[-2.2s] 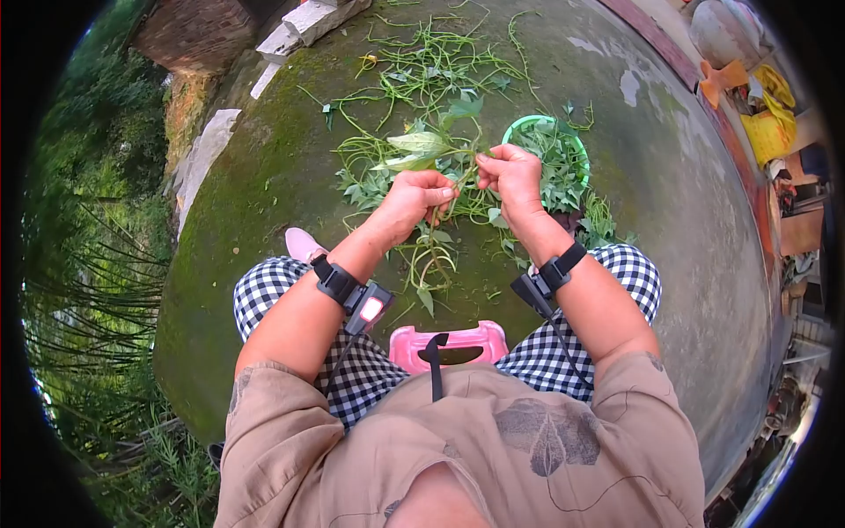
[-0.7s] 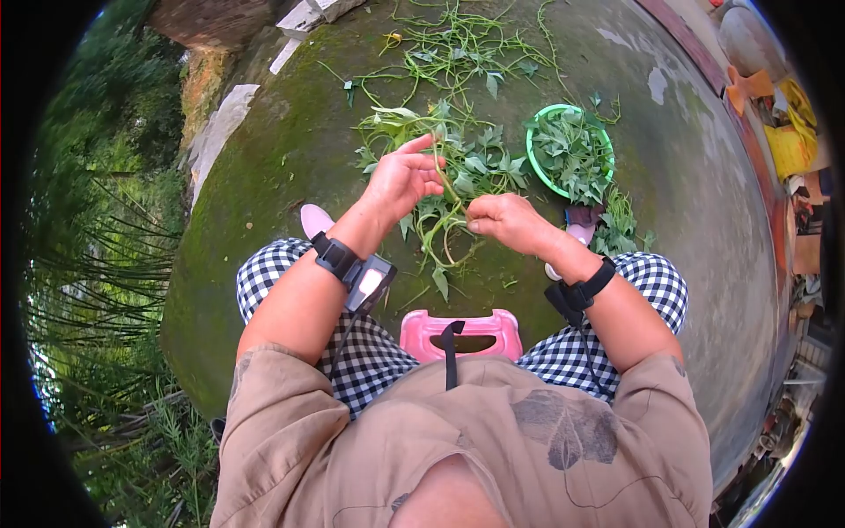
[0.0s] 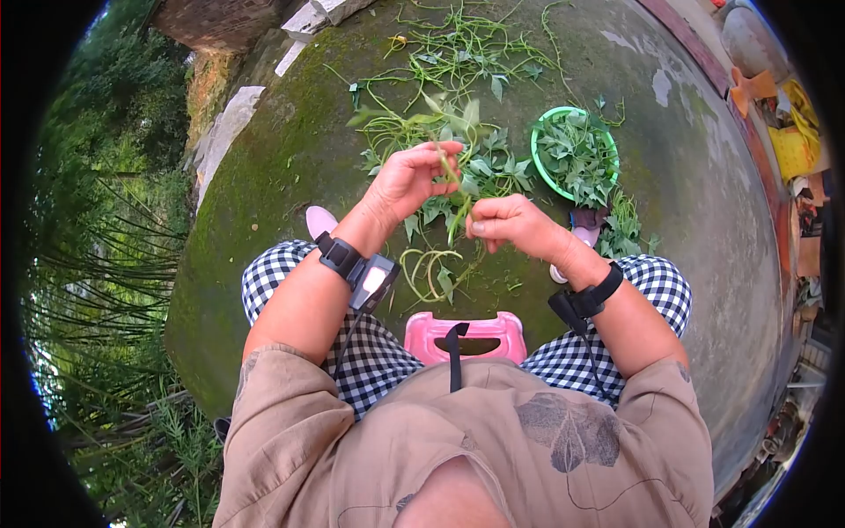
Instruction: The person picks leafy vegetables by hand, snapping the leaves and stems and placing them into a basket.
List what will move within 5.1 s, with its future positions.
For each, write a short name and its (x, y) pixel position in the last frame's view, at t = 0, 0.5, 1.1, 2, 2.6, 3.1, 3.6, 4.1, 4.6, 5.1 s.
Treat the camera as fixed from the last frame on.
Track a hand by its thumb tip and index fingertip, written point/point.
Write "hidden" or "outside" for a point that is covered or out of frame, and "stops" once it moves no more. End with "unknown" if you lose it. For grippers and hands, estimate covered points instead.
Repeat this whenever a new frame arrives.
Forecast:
long curly green vine: (457, 198) (532, 165) (529, 186) (493, 207) (672, 309) (644, 258) hidden hidden hidden hidden
left hand: (438, 151)/(455, 145) (424, 146)/(422, 161) (368, 142)/(379, 143) (422, 138)/(446, 145) (435, 213)/(437, 217) (427, 190)/(430, 201) (360, 123)/(370, 122) (295, 115)/(313, 117) (313, 111)/(328, 117) (316, 112)/(330, 120)
right hand: (474, 223)/(475, 234) (541, 156)/(538, 170) (517, 150)/(526, 162) (480, 154)/(475, 167) (679, 299)/(674, 296) (650, 257)/(650, 252) (634, 237)/(599, 237) (442, 206)/(437, 199) (440, 203)/(431, 193) (430, 204)/(429, 192)

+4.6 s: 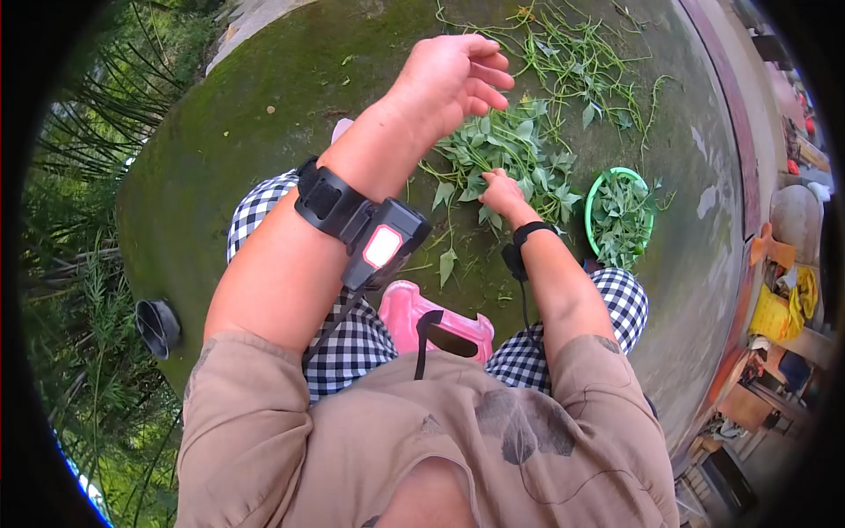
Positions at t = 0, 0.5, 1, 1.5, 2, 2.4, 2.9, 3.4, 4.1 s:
vine sprig with broad leaves: hidden (497, 159) (577, 134) (615, 159) (600, 139) (582, 149) (557, 178) (618, 152) (665, 170)
left hand: (489, 47)/(500, 66) (490, 50)/(500, 71) (488, 48)/(498, 67) (540, 179)/(545, 160) (559, 148)/(559, 157) (554, 132)/(564, 145) (529, 140)/(532, 153) (587, 205)/(583, 191) (616, 185)/(621, 165)
right hand: (490, 193)/(484, 177) (481, 189)/(483, 175) (633, 192)/(625, 155) (674, 215)/(656, 178) (625, 195)/(624, 180) (553, 229)/(555, 230) (589, 225)/(597, 204) (669, 244)/(669, 198) (574, 196)/(563, 193)

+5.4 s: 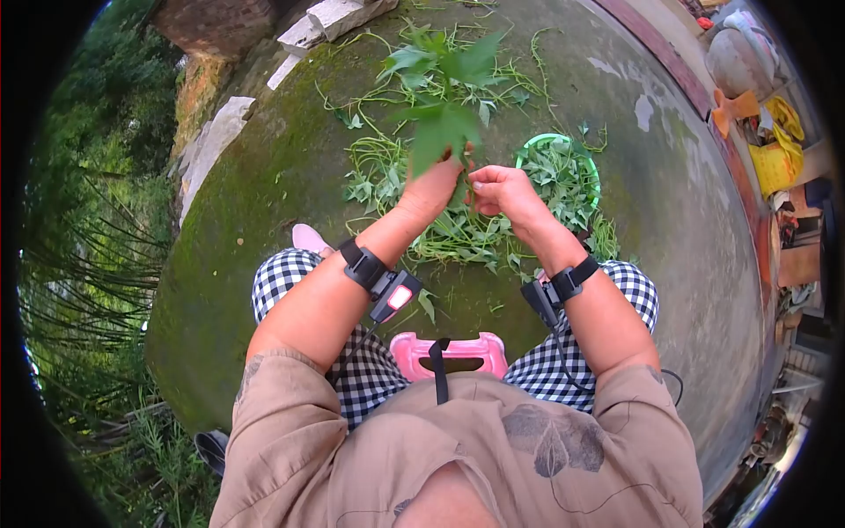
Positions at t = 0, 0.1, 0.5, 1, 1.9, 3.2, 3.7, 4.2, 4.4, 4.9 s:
vine sprig with broad leaves: (452, 112) (461, 112) (470, 101) (489, 125) (471, 202) (421, 211) hidden hidden hidden hidden
long leafy vine stem: hidden hidden hidden hidden hidden hidden (416, 240) (416, 240) (414, 243) (425, 188)
left hand: (466, 157)/(470, 150) (463, 160)/(467, 149) (461, 139)/(470, 138) (431, 146)/(430, 133) (461, 160)/(465, 164) (404, 140)/(413, 142) (346, 162)/(353, 155) (354, 143)/(362, 161) (347, 138)/(351, 155) (324, 121)/(334, 134)
right hand: (475, 185)/(468, 182) (470, 184)/(462, 182) (474, 168)/(463, 166) (493, 154)/(493, 163) (484, 184)/(470, 175) (444, 219)/(444, 218) (421, 279)/(419, 272) (421, 283)/(421, 277) (415, 281)/(415, 276) (415, 183)/(412, 181)

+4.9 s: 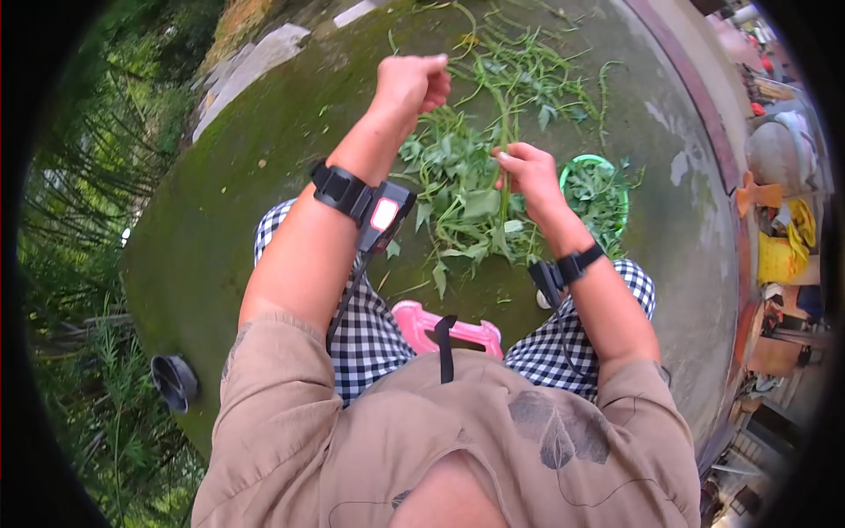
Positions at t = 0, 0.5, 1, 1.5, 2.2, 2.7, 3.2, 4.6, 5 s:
long leafy vine stem: (503, 165) (549, 169) (576, 170) (570, 166) (571, 167) (566, 164) (559, 167) stops
left hand: (444, 63)/(448, 79) (538, 102)/(541, 109) (557, 107)/(561, 115) (553, 108)/(555, 113) (537, 106)/(539, 117) (530, 113)/(535, 121) (521, 93)/(526, 97) (532, 141)/(531, 147) (512, 95)/(518, 98)
right hand: (499, 156)/(493, 154) (555, 168)/(547, 166) (577, 163)/(577, 166) (576, 160)/(573, 165) (577, 159)/(576, 164) (575, 160)/(575, 167) (567, 162)/(566, 167) (558, 165)/(553, 170) (561, 163)/(558, 167)

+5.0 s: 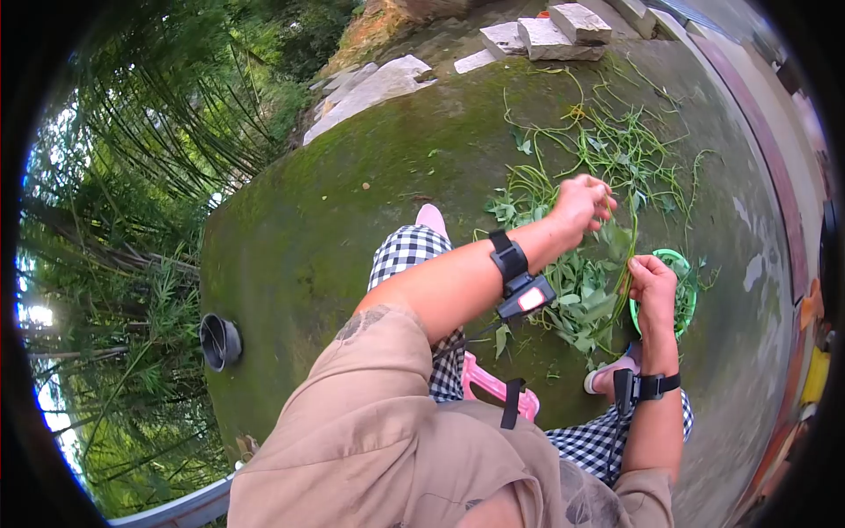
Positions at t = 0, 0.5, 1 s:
long leafy vine stem: (627, 264) (637, 282) (633, 272)
left hand: (602, 188)/(607, 191) (587, 147)/(580, 141) (634, 242)/(630, 246)
right hand: (633, 260)/(630, 263) (639, 275)/(639, 278) (633, 274)/(637, 280)

